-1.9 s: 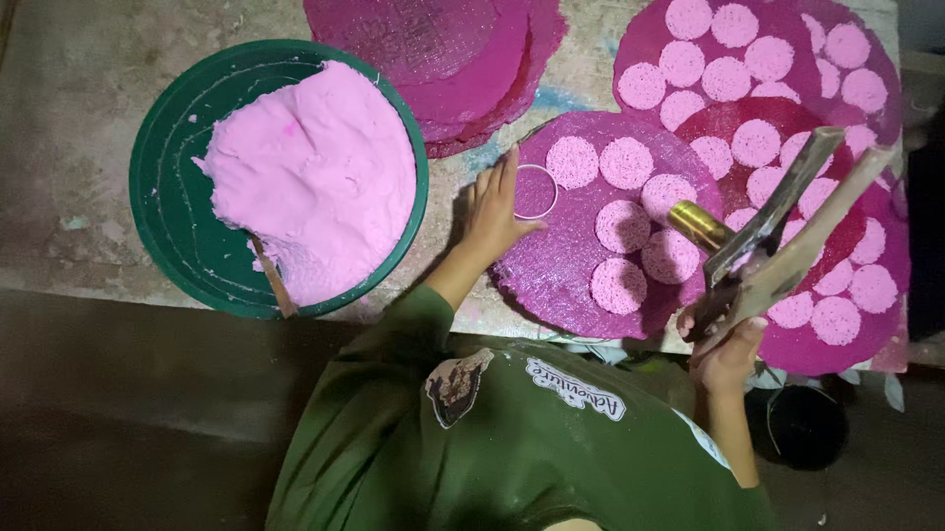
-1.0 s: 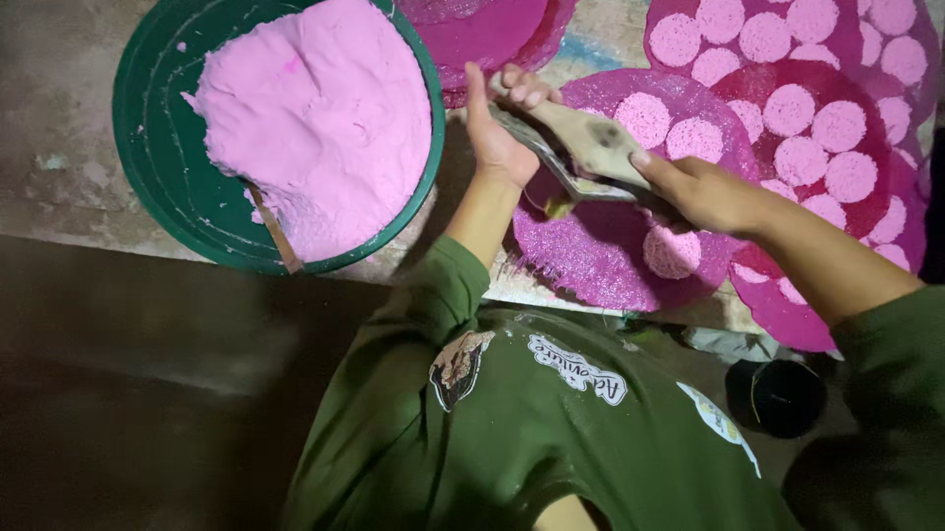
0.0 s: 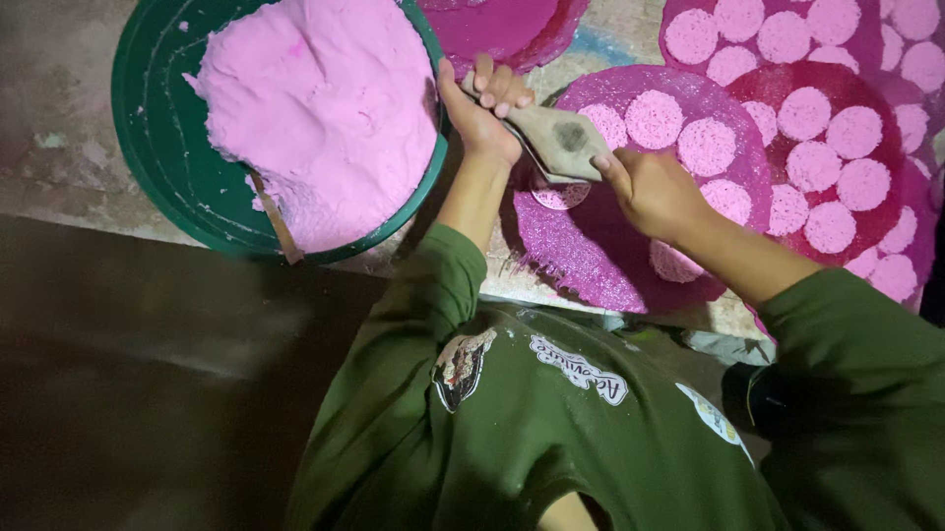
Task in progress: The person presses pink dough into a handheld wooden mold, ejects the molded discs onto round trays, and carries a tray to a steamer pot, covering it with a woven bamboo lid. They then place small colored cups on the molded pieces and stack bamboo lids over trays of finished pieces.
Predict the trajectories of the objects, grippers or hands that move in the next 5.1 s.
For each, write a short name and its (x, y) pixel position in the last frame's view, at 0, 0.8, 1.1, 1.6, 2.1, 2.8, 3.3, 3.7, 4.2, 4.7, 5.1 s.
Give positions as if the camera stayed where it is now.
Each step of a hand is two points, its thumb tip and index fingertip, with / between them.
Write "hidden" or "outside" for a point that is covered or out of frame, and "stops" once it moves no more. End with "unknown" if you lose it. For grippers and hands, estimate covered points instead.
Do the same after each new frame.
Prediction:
wooden dough press with brass nozzle: (564, 143) (482, 411) (342, 413) (83, 215) (67, 151) (43, 152) (153, 128) (105, 137) (83, 125) (14, 103) outside
wooden-handled knife: (276, 221) (276, 221) (276, 221) (254, 197) (231, 173) (348, 189) (263, 97) (213, 104) (186, 82) (211, 57) (259, 121)
left hand: (442, 57)/(478, 91) (508, 336)/(505, 345) (324, 351)/(361, 353) (83, 273)/(147, 253) (120, 170)/(91, 148) (73, 149)/(43, 133) (170, 137)/(129, 92) (154, 152)/(92, 106) (87, 130)/(31, 77) (66, 115)/(26, 90) (9, 98)/outside
right hand: (601, 160)/(615, 180) (583, 424)/(609, 321) (401, 433)/(447, 384) (135, 44)/(57, 61) (199, 204)/(197, 193) (282, 212)/(277, 201) (181, 108)/(160, 112) (136, 115)/(99, 96) (114, 82)/(98, 71) (88, 105)/(65, 76) (205, 155)/(172, 128)

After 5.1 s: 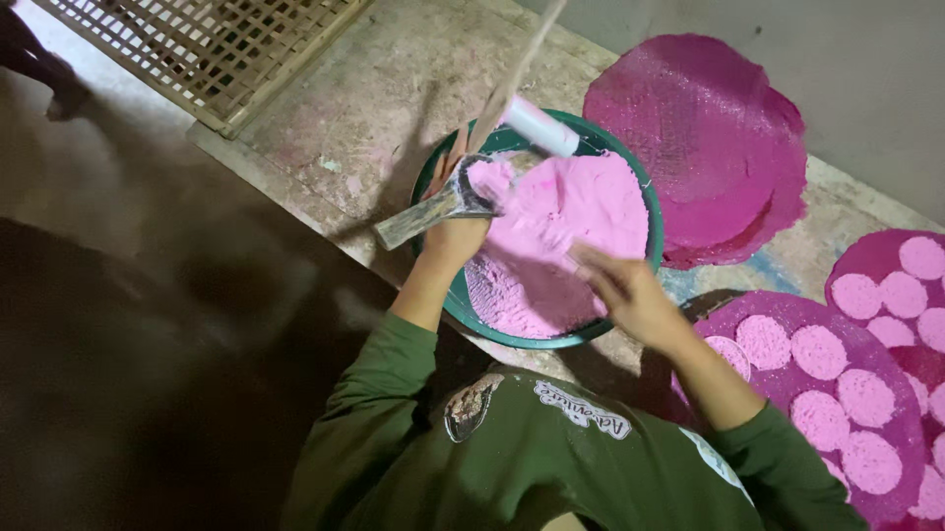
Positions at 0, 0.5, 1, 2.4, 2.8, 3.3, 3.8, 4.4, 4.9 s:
wooden dough press with brass nozzle: (484, 170) (431, 130) (675, 296) (786, 326) (790, 326) (828, 355) (913, 447) outside (888, 481)
white plastic ring: (721, 361) (721, 361) (721, 361) (721, 361) (721, 361) (686, 351) (698, 355) (726, 397) (756, 402)
wooden-handled knife: (561, 248) (532, 287) hidden (483, 297) stops
left hand: (502, 189)/(475, 137) (455, 168)/(452, 159) (628, 326)/(640, 291) (738, 241)/(748, 254) (740, 235)/(767, 253) (701, 359)/(715, 333) (720, 388)/(739, 325) (744, 431)/(767, 358) (788, 429)/(801, 352)
right hand: (589, 281)/(574, 250) (549, 313)/(529, 286) (802, 299)/(829, 213) (814, 363)/(800, 397) (826, 367)/(801, 396) (864, 411)/(806, 406) (927, 510)/(857, 452) outside/(894, 490) outside/(849, 516)

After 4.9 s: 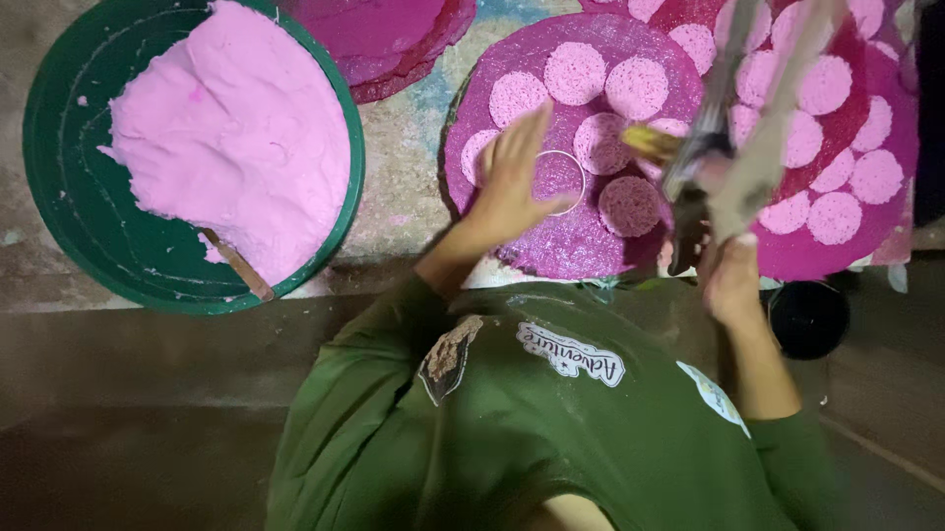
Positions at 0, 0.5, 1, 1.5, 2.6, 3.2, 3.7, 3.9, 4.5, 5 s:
wooden dough press with brass nozzle: (723, 165) (570, 171) (565, 171) (531, 173) (633, 156) (756, 216) (751, 214) (623, 223) (331, 398) (149, 238)
white plastic ring: (554, 183) (530, 198) (530, 198) (530, 198) (534, 199) (551, 246) (552, 254) (546, 227) stops
wooden-handled knife: (239, 265) (239, 265) (239, 265) (239, 265) (239, 265) (239, 265) (239, 265) (239, 265) (239, 265) (220, 234)
left hand: (582, 198)/(546, 98) (429, 78)/(459, 102) (444, 93)/(461, 113) (411, 90)/(431, 111) (536, 224)/(515, 150) (552, 289)/(549, 204) (566, 287)/(554, 236) (535, 269)/(528, 224) (327, 372)/(330, 353) (177, 276)/(198, 276)
right hand: (738, 225)/(706, 224) (614, 186)/(639, 228) (597, 188)/(629, 202) (561, 195)/(583, 202) (671, 219)/(644, 213) (775, 280)/(731, 243) (754, 284)/(714, 249) (628, 282)/(639, 266) (380, 381)/(403, 334) (181, 124)/(139, 131)

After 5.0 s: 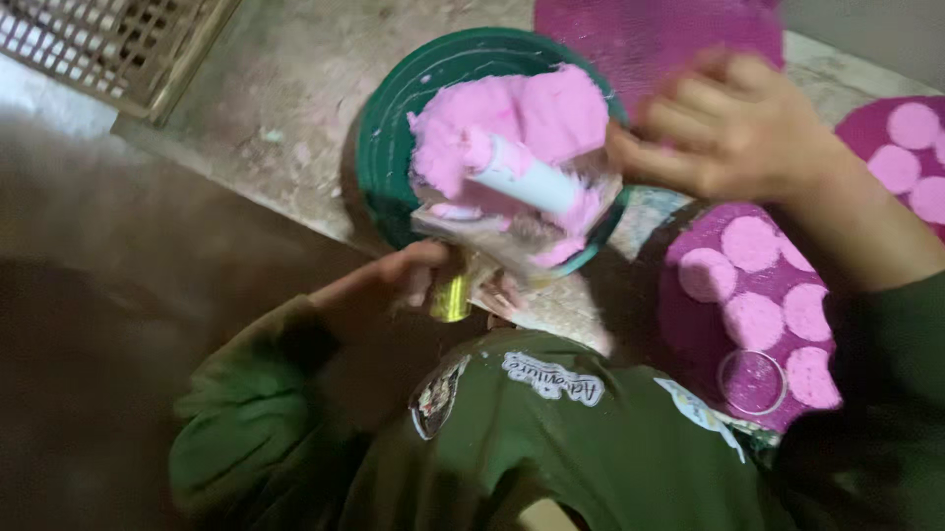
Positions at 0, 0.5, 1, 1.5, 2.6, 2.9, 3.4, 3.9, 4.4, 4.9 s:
wooden dough press with brass nozzle: (502, 221) (373, 161) (370, 167) (439, 173) (432, 161) (438, 149) (380, 120) (381, 91) (690, 288) (864, 467)
wooden-handled knife: (459, 234) (439, 198) (513, 231) (561, 177) (521, 170) (486, 158) (475, 158) (489, 194) (457, 227) (430, 257)
left hand: (480, 265)/(497, 275) (399, 170)/(386, 161) (393, 168)/(366, 147) (462, 205)/(427, 138) (456, 177)/(434, 122) (464, 176)/(432, 108) (409, 136)/(364, 91) (407, 111)/(348, 59) (610, 328)/(627, 317) (817, 448)/(857, 406)
right hand: (636, 142)/(613, 131) (456, 226)/(461, 215) (535, 238)/(542, 235) (612, 184)/(590, 182) (573, 181)/(527, 156) (509, 180)/(486, 160) (484, 192)/(461, 147) (501, 218)/(489, 188) (848, 275)/(775, 153) outside

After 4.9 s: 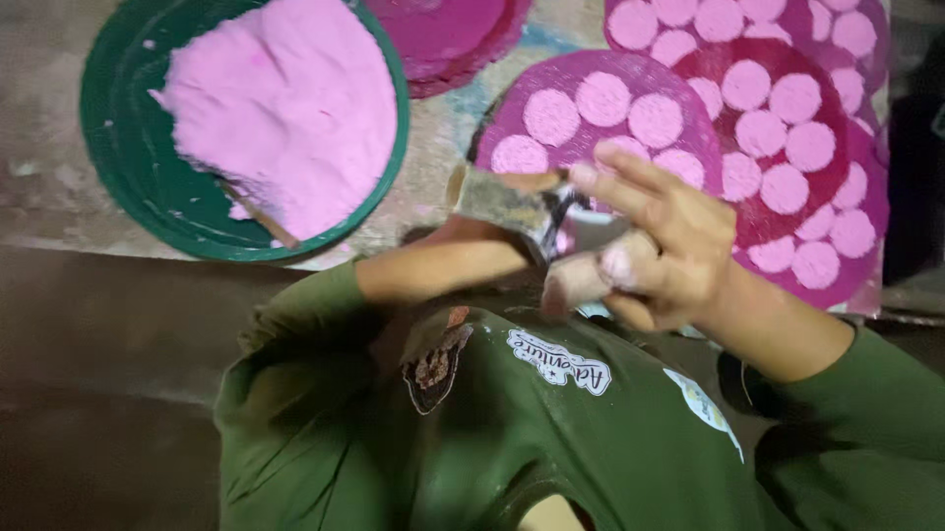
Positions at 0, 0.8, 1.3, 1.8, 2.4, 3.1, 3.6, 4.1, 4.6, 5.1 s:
wooden dough press with brass nozzle: (554, 233) (848, 186) (710, 173) (580, 180) (557, 185) (549, 189) (552, 173) (673, 174) (693, 139) (387, 16)
white plastic ring: (584, 229) (584, 229) (584, 229) (584, 229) (584, 229) (584, 229) (584, 229) (520, 213) (458, 204) (377, 232)
round purple mesh tray: (598, 148) (601, 164) (580, 160) stops
left hand: (548, 240)/(567, 188) (516, 238)/(481, 200) (513, 117)/(486, 65) (451, 99)/(468, 85) (432, 117)/(447, 115) (428, 106)/(443, 112) (429, 87)/(444, 101) (518, 248)/(491, 172) (476, 241)/(432, 163) (394, 260)/(360, 195)
right hand: (584, 272)/(598, 245) (830, 278)/(789, 223) (756, 230)/(698, 221) (618, 188)/(627, 243) (578, 194)/(615, 246) (572, 199)/(592, 244) (573, 192)/(595, 226) (685, 257)/(650, 220) (697, 205)/(656, 184) (373, 45)/(393, 21)

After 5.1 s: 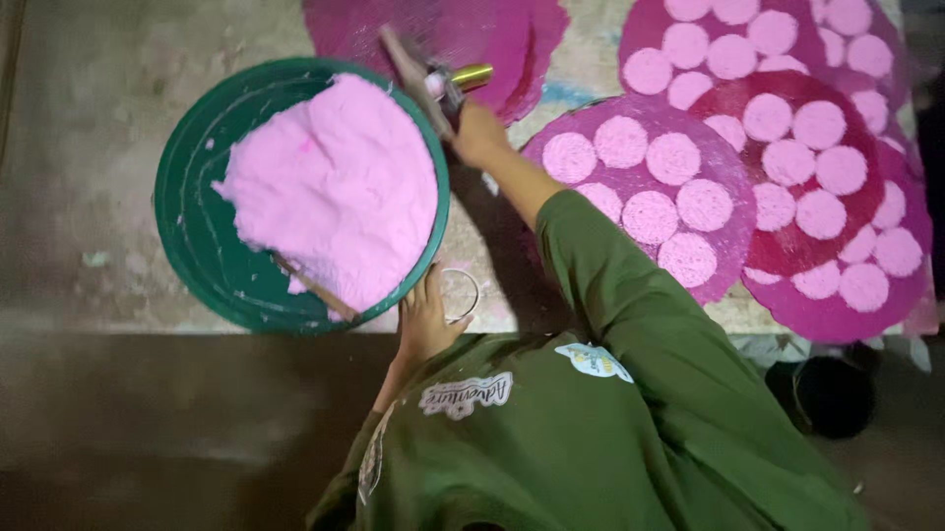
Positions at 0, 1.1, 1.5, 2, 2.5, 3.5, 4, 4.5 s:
wooden dough press with brass nozzle: (436, 89) (422, 117) stops
white plastic ring: (452, 294) (430, 293) stops
left hand: (470, 319)/(435, 261) (514, 264)/(495, 242) (558, 312)/(540, 280) (676, 372)/(665, 344) (768, 361)/(767, 335) outside outside outside
right hand: (440, 124)/(456, 100) (723, 334)/(734, 323) (729, 412)/(730, 416) (877, 436)/(866, 441) outside unknown

